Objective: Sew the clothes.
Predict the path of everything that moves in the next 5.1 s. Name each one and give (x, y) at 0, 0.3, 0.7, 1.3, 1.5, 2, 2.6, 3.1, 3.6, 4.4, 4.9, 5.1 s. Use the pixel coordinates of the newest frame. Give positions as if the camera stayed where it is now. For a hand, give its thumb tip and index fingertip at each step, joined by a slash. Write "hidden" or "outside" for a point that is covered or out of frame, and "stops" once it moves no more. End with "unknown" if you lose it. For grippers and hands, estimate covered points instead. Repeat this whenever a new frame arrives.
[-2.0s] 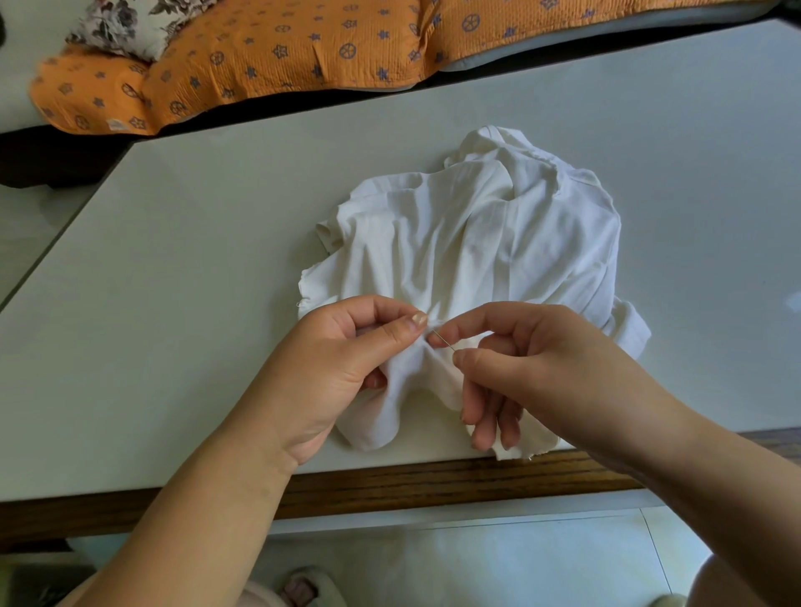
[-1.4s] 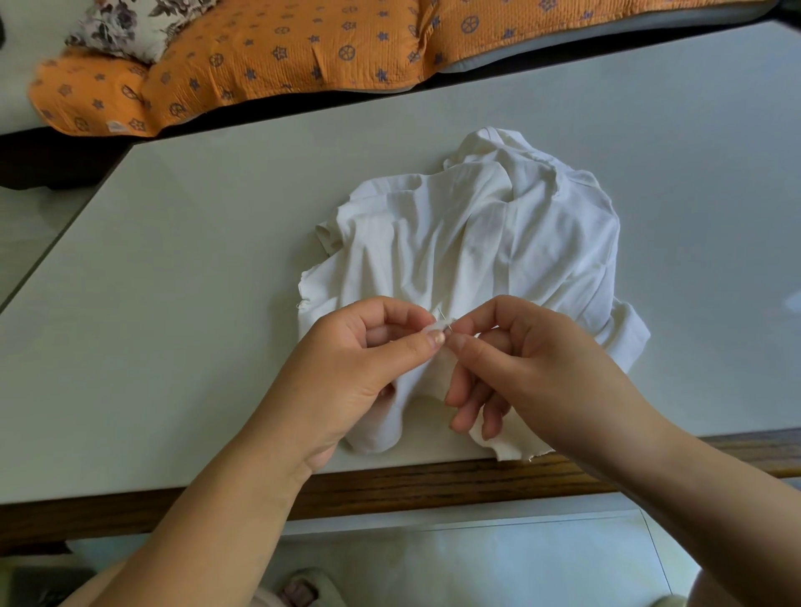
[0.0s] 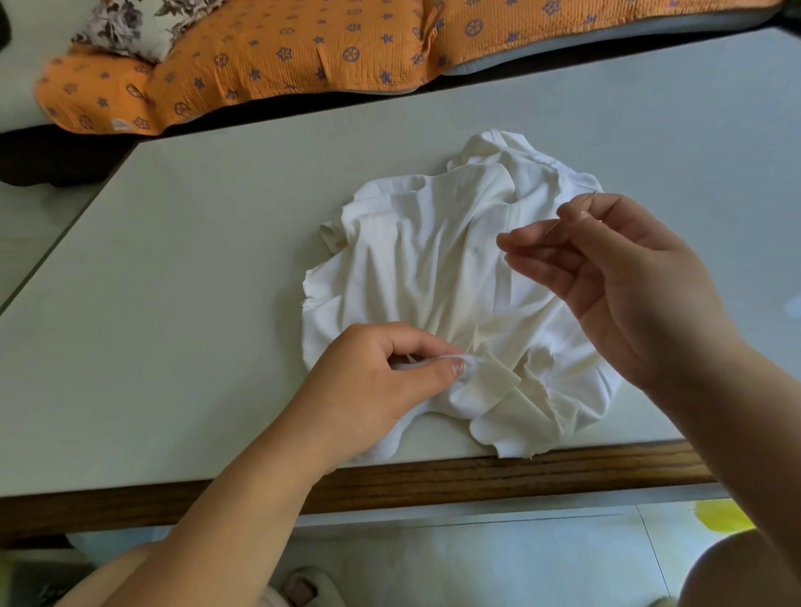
sewing needle with thread: (582, 210) (527, 245) (464, 323) (452, 348) (455, 352) (451, 352) (446, 345) (473, 290) (560, 228) (482, 299) (472, 296) (474, 293)
left hand: (463, 360)/(471, 358) (458, 357)/(466, 354) (438, 354)/(451, 346) (440, 347)/(448, 341) (443, 347)/(448, 341) (442, 356)/(447, 350) (445, 357)/(444, 352) (448, 354)/(454, 353) (441, 352)/(451, 348) (445, 342)/(454, 336) (434, 349)/(440, 347) (444, 346)/(438, 347)
right hand: (566, 215)/(562, 223) (524, 246)/(519, 258) (478, 333)/(467, 336) (478, 362)/(462, 365) (476, 366)/(460, 369) (467, 364)/(453, 367) (456, 354)/(444, 352) (466, 308)/(455, 316) (551, 239)/(542, 234) (482, 317)/(466, 323) (471, 313)/(464, 327) (474, 312)/(467, 325)

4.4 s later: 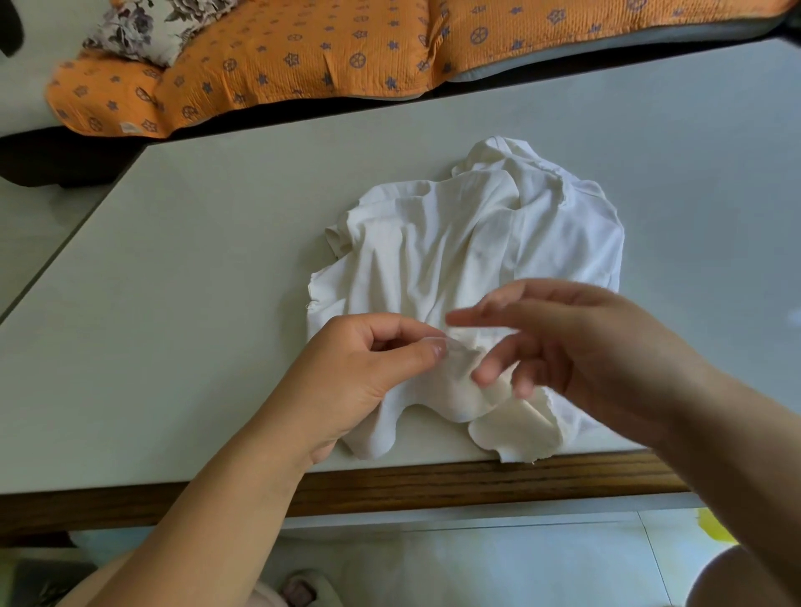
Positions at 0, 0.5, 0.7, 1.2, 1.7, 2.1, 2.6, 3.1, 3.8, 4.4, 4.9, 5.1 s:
sewing needle with thread: (486, 304) (476, 301) (477, 299) (484, 293) (490, 288) (500, 279) (492, 285) (502, 283) (470, 337) (464, 337) (455, 324) (457, 322)
left hand: (449, 346)/(457, 341) (437, 353)/(443, 351) (448, 350)/(442, 351) (448, 367)/(443, 359) (451, 372)/(441, 359) (435, 369)/(428, 361) (456, 352)/(457, 315) (452, 334)/(460, 330) (441, 330)/(449, 331) (455, 340)/(463, 337) (452, 336)/(466, 327) (456, 348)/(478, 345)
right hand: (485, 322)/(469, 328) (475, 318)/(467, 332) (478, 317)/(470, 330) (488, 311)/(476, 321) (493, 305)/(480, 317) (500, 298)/(487, 308) (494, 306)/(482, 317) (506, 291)/(496, 303) (487, 346)/(461, 348) (476, 344)/(461, 351) (462, 336)/(468, 341) (463, 336)/(449, 328)

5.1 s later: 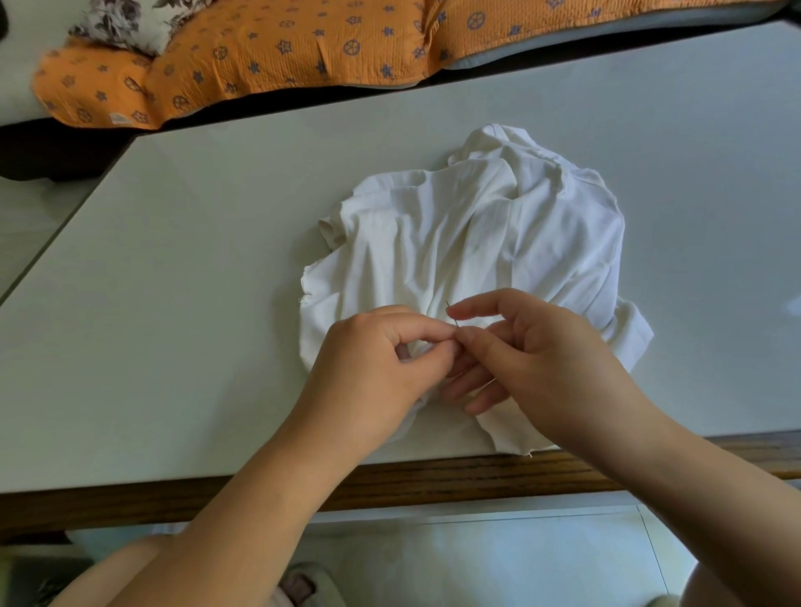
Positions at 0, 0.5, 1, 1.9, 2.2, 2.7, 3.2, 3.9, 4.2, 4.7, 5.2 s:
sewing needle with thread: (453, 315) (508, 264) (611, 178) (458, 337) (457, 352) (455, 353) (449, 352) (429, 338) (433, 331) (517, 260) (588, 218)
left hand: (452, 342)/(474, 339) (457, 348)/(471, 344) (461, 353)/(472, 351) (442, 355)/(448, 355) (440, 353)/(446, 354) (444, 352)/(452, 344) (439, 357)/(450, 347) (458, 353)/(461, 347) (463, 358)/(462, 357) (452, 346)/(457, 343) (438, 342)/(444, 339)
right hand: (460, 330)/(445, 321) (510, 265)/(498, 277) (588, 190)/(591, 195) (477, 341)/(458, 345) (479, 353)/(458, 356) (475, 351)/(456, 357) (470, 357)/(453, 361) (456, 340)/(444, 344) (445, 343)/(442, 345) (520, 257)/(517, 272) (576, 224)/(580, 224)

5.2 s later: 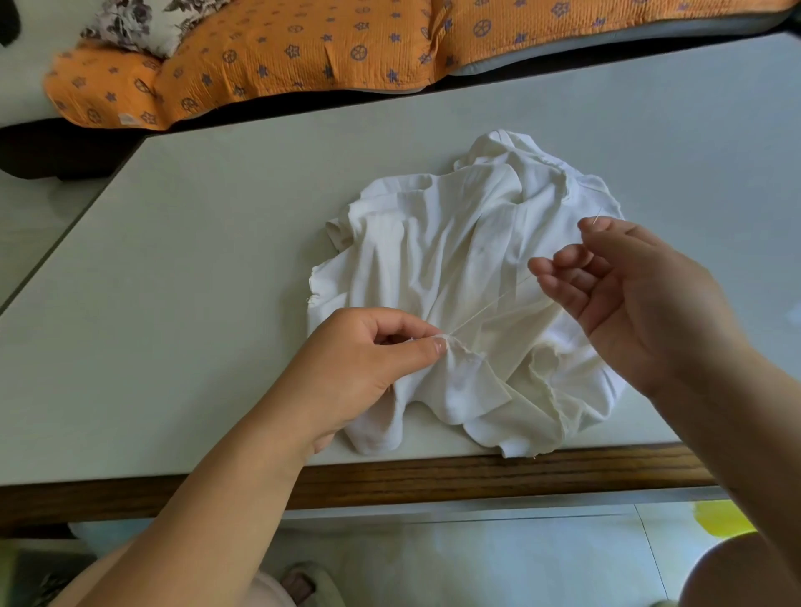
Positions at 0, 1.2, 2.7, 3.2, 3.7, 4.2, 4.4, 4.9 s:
sewing needle with thread: (593, 223) (463, 331) (449, 320) (467, 317) (537, 231) (474, 291) (458, 315) (449, 344)
right hand: (581, 229)/(584, 228) (465, 332)/(464, 346) (457, 332)/(459, 330) (475, 296)/(472, 307) (532, 236)/(529, 232) (485, 288)/(477, 298) (474, 329)/(463, 335) (481, 352)/(455, 358)

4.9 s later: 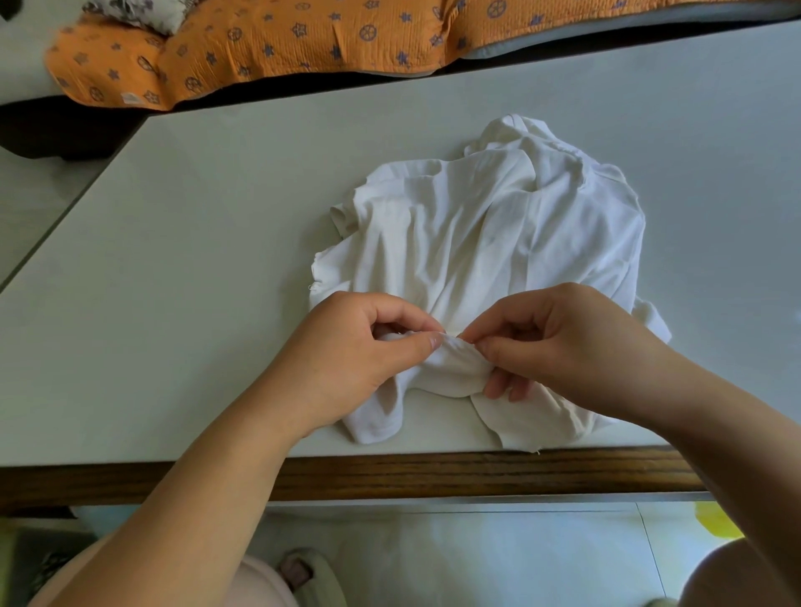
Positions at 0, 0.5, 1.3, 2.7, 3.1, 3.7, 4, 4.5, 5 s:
sewing needle with thread: (456, 337) (458, 342) (447, 326) hidden (437, 340) (431, 346) (434, 346) (448, 322) (476, 314)
left hand: (440, 338)/(448, 333) (440, 339)/(451, 332) (461, 351)/(462, 346) (458, 337)/(456, 333) (422, 336)/(432, 334) (417, 338)/(421, 339) (423, 338)/(425, 337) (443, 323)/(447, 316) (464, 332)/(483, 325)
right hand: (488, 346)/(461, 352) (480, 346)/(460, 352) (467, 326)/(448, 329) (487, 301)/(470, 305) (451, 355)/(444, 364) (450, 358)/(429, 360) (450, 355)/(434, 361) (455, 331)/(453, 344) (475, 326)/(472, 302)

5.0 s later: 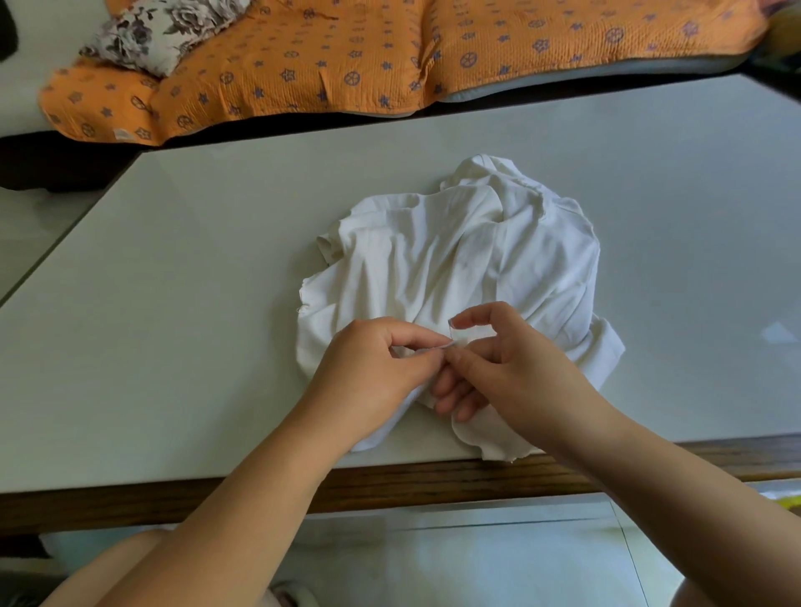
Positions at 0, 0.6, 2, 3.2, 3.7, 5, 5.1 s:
sewing needle with thread: (451, 332) (501, 296) (535, 249) (448, 347) (454, 358) (458, 335) (457, 341)
left hand: (440, 348)/(457, 341) (450, 343)/(466, 340) (453, 352)/(463, 350) (432, 350)/(440, 347) (434, 352)/(442, 348) (450, 344)/(453, 342) (456, 349)/(459, 345)
right hand: (450, 343)/(447, 321) (509, 307)/(487, 290) (533, 251)/(529, 247) (471, 352)/(446, 352) (481, 365)/(460, 370) (466, 344)/(455, 350) (470, 346)/(457, 343)

